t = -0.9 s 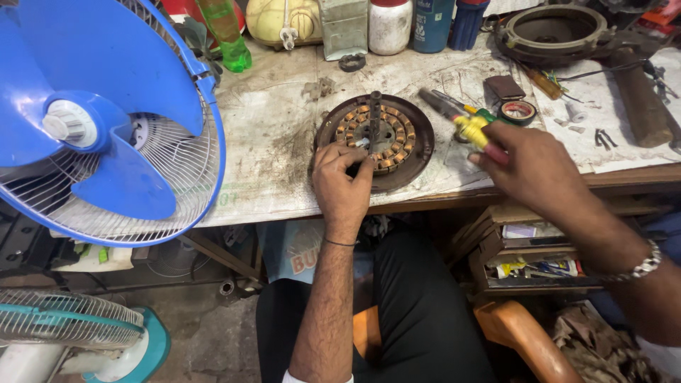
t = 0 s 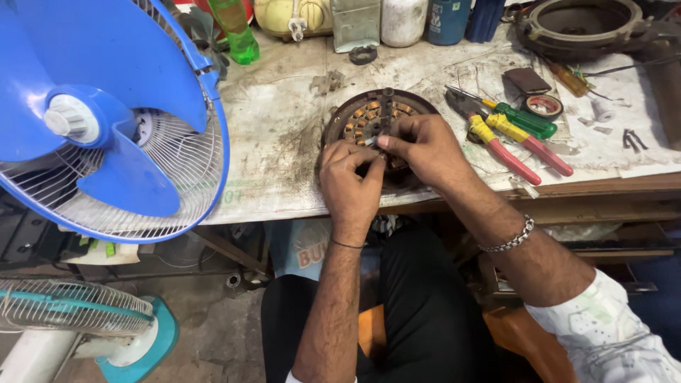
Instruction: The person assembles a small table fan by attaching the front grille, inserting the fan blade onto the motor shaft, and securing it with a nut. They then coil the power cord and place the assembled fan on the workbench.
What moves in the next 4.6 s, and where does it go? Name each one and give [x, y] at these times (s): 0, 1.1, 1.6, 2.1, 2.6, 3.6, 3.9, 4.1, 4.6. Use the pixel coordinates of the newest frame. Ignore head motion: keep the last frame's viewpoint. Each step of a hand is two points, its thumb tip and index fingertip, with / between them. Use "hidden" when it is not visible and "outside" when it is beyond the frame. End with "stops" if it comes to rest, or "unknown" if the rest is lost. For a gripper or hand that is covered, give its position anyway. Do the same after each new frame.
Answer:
right hand: [377, 143]/[392, 153] [380, 145]/[388, 152] [375, 145]/[387, 149] [375, 143]/[389, 147] [378, 136]/[385, 134] [391, 129]/[387, 114] [390, 152]/[385, 136] [382, 143]/[385, 139] [386, 138]/[383, 132]

